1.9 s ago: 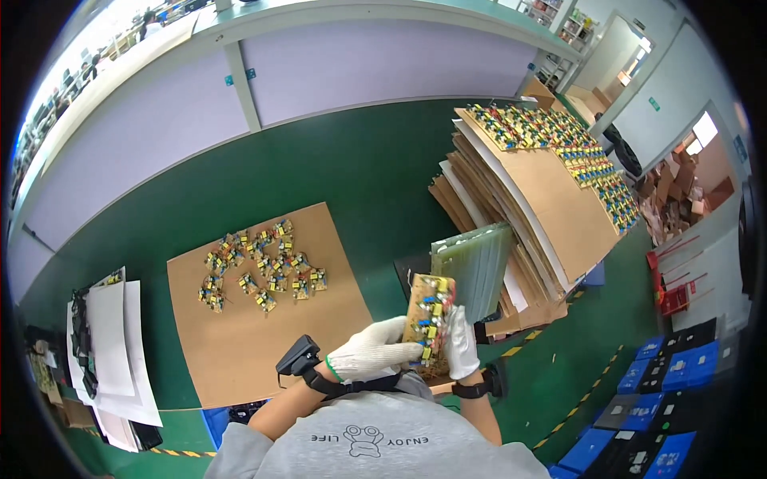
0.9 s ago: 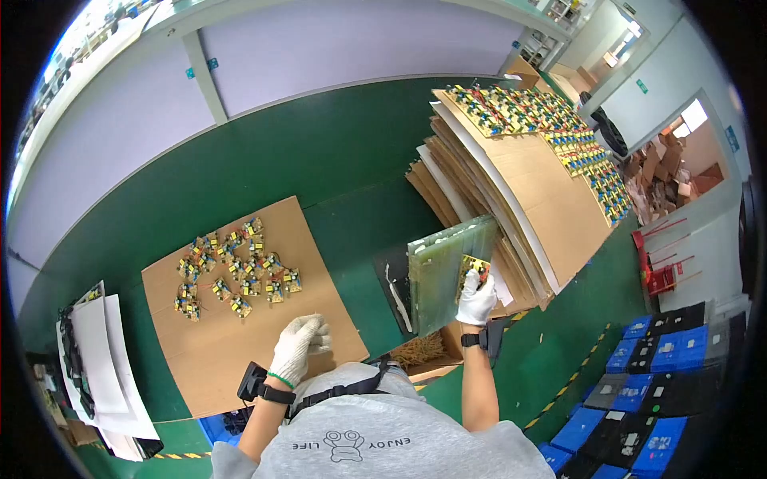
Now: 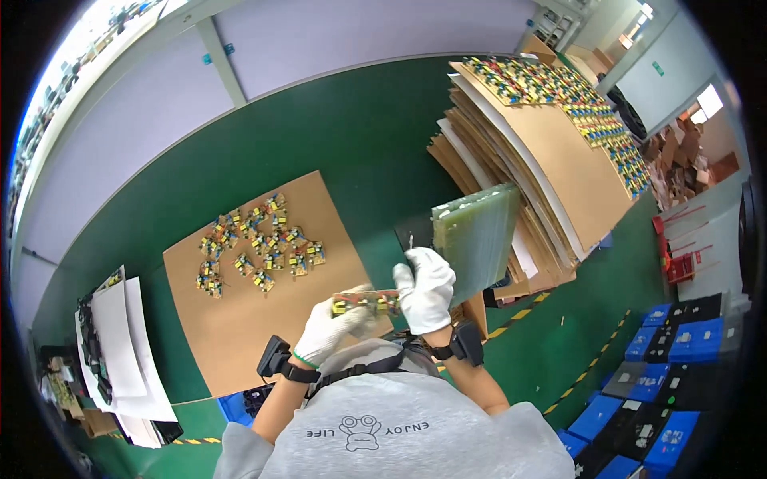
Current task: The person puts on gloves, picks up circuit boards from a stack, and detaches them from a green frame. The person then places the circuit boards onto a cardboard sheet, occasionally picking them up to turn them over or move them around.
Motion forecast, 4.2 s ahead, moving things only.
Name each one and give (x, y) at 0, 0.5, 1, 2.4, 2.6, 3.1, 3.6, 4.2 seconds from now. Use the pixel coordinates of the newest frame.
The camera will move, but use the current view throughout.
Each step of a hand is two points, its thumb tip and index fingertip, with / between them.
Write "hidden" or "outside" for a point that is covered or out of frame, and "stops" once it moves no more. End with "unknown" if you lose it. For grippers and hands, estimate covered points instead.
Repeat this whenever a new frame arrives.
circuit board panel with yellow components: (367, 303) (298, 321) (284, 321) hidden hidden hidden hidden hidden
circuit board panel with yellow components: (491, 81) (491, 81) (491, 81) (491, 81) (491, 81) (491, 81) (474, 75) (510, 244)
left hand: (364, 311)/(365, 291) (268, 322)/(289, 313) (263, 314)/(276, 312) (242, 311)/(226, 305) (251, 315)/(245, 308) (247, 305)/(240, 298) (241, 342)/(231, 341) (271, 296)/(261, 288)
right hand: (398, 268)/(408, 263) (336, 278)/(332, 301) (288, 289)/(296, 305) (356, 267)/(374, 266) (322, 276)/(339, 265) (519, 94)/(530, 97) (458, 94)/(481, 93) (480, 254)/(509, 245)

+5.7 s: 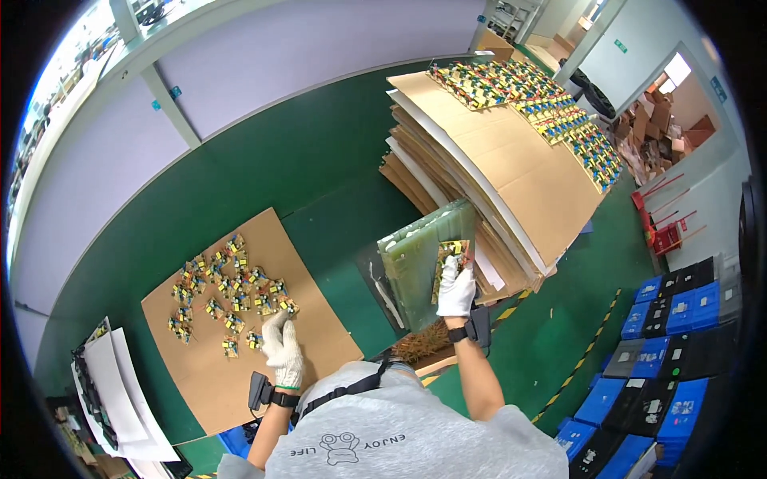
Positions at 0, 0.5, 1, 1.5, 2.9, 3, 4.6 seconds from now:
circuit board panel with yellow components: (451, 266) (426, 287) (369, 293) (395, 302) (453, 259) (454, 260) (252, 377)
left hand: (288, 324)/(282, 314) (358, 325)/(358, 308) (348, 312)/(354, 299) (374, 332)/(374, 303) (316, 318)/(321, 324) (315, 318)/(320, 324) (237, 385)/(244, 373)
right hand: (448, 258)/(460, 253) (410, 295)/(428, 291) (418, 302)/(414, 292) (393, 305)/(397, 296) (452, 259)/(459, 262) (453, 257)/(459, 260) (252, 335)/(255, 355)

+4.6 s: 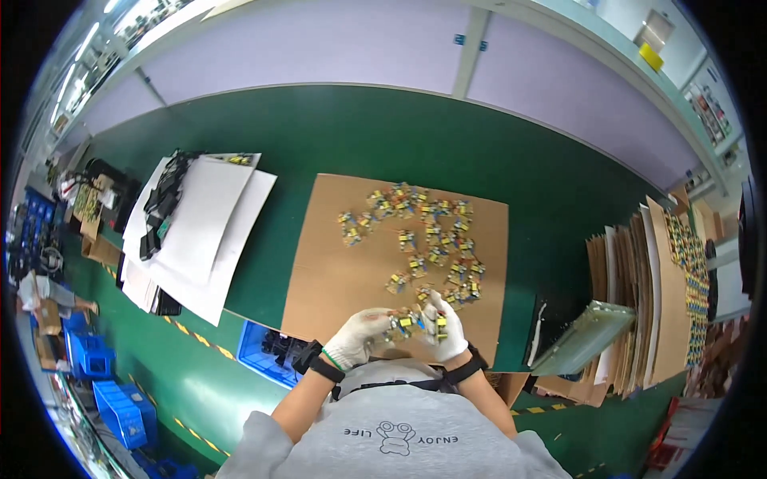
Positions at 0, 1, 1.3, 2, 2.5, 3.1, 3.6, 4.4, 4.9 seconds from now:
circuit board panel with yellow components: (407, 323) (362, 305) (372, 293) hidden hidden hidden hidden hidden hidden
circuit board panel with yellow components: (694, 344) (694, 344) (694, 344) (694, 344) (694, 344) (691, 342) (679, 341) (578, 358) (587, 346)
left hand: (391, 321)/(398, 314) (365, 310)/(368, 305) (374, 283)/(373, 293) (346, 285)/(328, 244) (325, 256)/(309, 245) (411, 293)/(397, 275) (447, 293)/(436, 274) (475, 319)/(477, 301) (460, 317)/(456, 300)
right hand: (442, 291)/(434, 309) (390, 288)/(399, 289) (381, 283)/(382, 289) (400, 311)/(416, 310) (510, 328)/(523, 329) (688, 336)/(689, 352) (681, 323)/(678, 340) (565, 354)/(575, 360) (574, 342)/(581, 350)

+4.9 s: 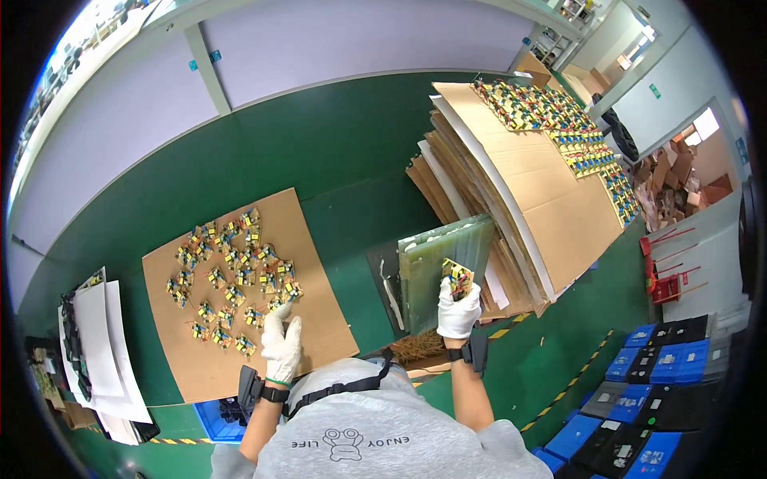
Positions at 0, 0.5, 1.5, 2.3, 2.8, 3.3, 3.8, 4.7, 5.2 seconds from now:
circuit board panel with yellow components: (457, 279) (459, 277) (448, 298) (464, 287) (467, 273) (466, 274) (439, 294) (210, 327) (180, 364)
left hand: (296, 321)/(285, 307) (307, 319)/(299, 305) (363, 334)/(360, 311) (354, 299)/(332, 259) (330, 296)/(321, 274) (342, 309)/(335, 290) (343, 316)/(339, 298) (205, 354)/(211, 333) (177, 363)/(183, 353)
right hand: (442, 281)/(458, 284) (448, 274)/(462, 279) (459, 283)/(449, 285) (455, 291)/(466, 290) (464, 272)/(473, 278) (477, 263)/(472, 269) (456, 279)/(439, 282) (233, 329)/(242, 322) (194, 352)/(205, 337)

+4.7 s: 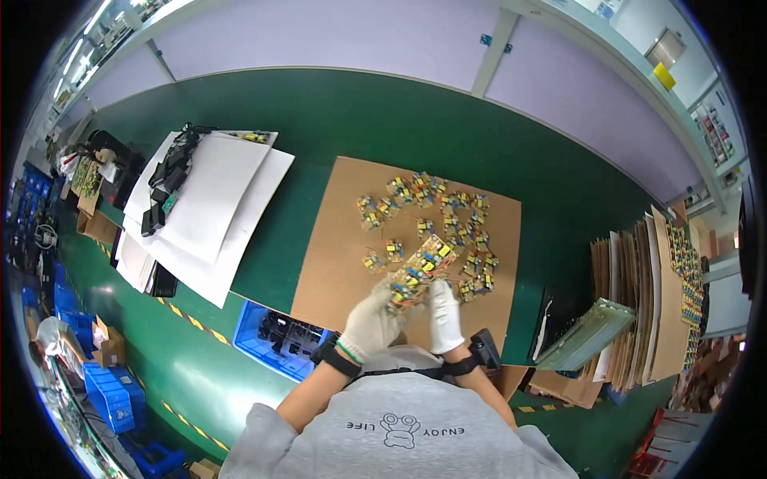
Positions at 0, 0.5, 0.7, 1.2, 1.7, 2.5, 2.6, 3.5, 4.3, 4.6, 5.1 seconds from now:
circuit board panel with yellow components: (418, 272) (350, 285) (342, 281) (328, 252) (319, 246) (328, 270) hidden hidden hidden hidden hidden
left hand: (390, 291)/(403, 275) (337, 279)/(344, 272) (321, 270)/(336, 267) (302, 249)/(315, 245) (294, 243)/(306, 239) (302, 253)/(316, 262) (296, 254)/(313, 262) (311, 258)/(323, 267) (351, 259)/(347, 240) (352, 259)/(354, 243) (361, 240)/(341, 212)
right hand: (429, 284)/(430, 282) (369, 281)/(381, 273) (374, 253)/(372, 269) (353, 218)/(350, 237) (354, 218)/(360, 209) (335, 241)/(335, 259) (337, 241)/(337, 258) (340, 263)/(335, 275) (388, 304)/(401, 302) (392, 293)/(403, 287) (424, 314)/(441, 304)

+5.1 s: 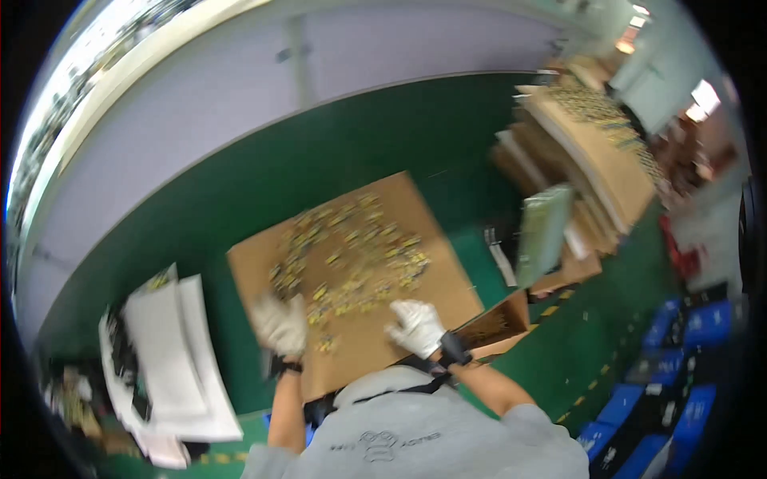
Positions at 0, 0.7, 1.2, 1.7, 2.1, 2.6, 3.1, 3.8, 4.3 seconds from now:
circuit board panel with yellow components: hidden (612, 143) (619, 157) (618, 163) (566, 240) (551, 230) (547, 233) (544, 235) (544, 270)
left hand: (296, 303)/(265, 293) (358, 290)/(334, 288) (361, 293)/(335, 293) (383, 274)/(359, 266) (411, 274)/(390, 261) (419, 280)/(399, 265) (434, 279)/(416, 264) (488, 268)/(478, 249) (514, 280)/(516, 268)
right hand: (390, 324)/(396, 307) (610, 137)/(624, 153) (610, 159)/(611, 164) (611, 155)/(612, 162) (561, 245)/(568, 237) (545, 232)/(555, 235) (553, 223)/(551, 233) (556, 221)/(542, 234) (578, 252)/(578, 243)

